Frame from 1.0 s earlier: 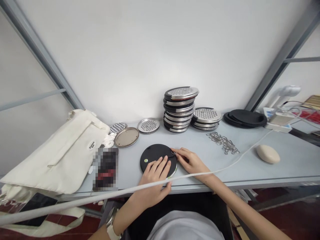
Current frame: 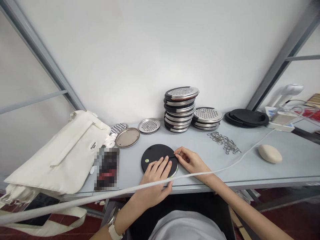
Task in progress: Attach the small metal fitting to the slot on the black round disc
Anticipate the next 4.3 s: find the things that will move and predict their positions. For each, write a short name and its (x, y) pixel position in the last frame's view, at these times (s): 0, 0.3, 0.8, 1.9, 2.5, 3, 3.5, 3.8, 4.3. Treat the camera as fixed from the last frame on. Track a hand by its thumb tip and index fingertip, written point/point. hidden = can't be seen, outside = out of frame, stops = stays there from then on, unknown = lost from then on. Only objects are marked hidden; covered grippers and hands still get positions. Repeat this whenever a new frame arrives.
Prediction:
left hand: (170, 180)/(173, 162) (171, 180)/(173, 162) (170, 181)/(173, 162) (170, 180)/(173, 162) (139, 161)/(142, 147) (102, 160)/(108, 152) (103, 159)/(108, 149) (103, 159)/(109, 151) (103, 159)/(107, 152)

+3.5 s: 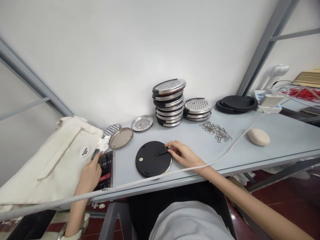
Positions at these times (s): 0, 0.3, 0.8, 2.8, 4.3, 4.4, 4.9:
left hand: (97, 163)/(102, 153) (98, 164)/(103, 155) (97, 165)/(101, 156) (104, 164)/(102, 155) (154, 179)/(158, 161) stops

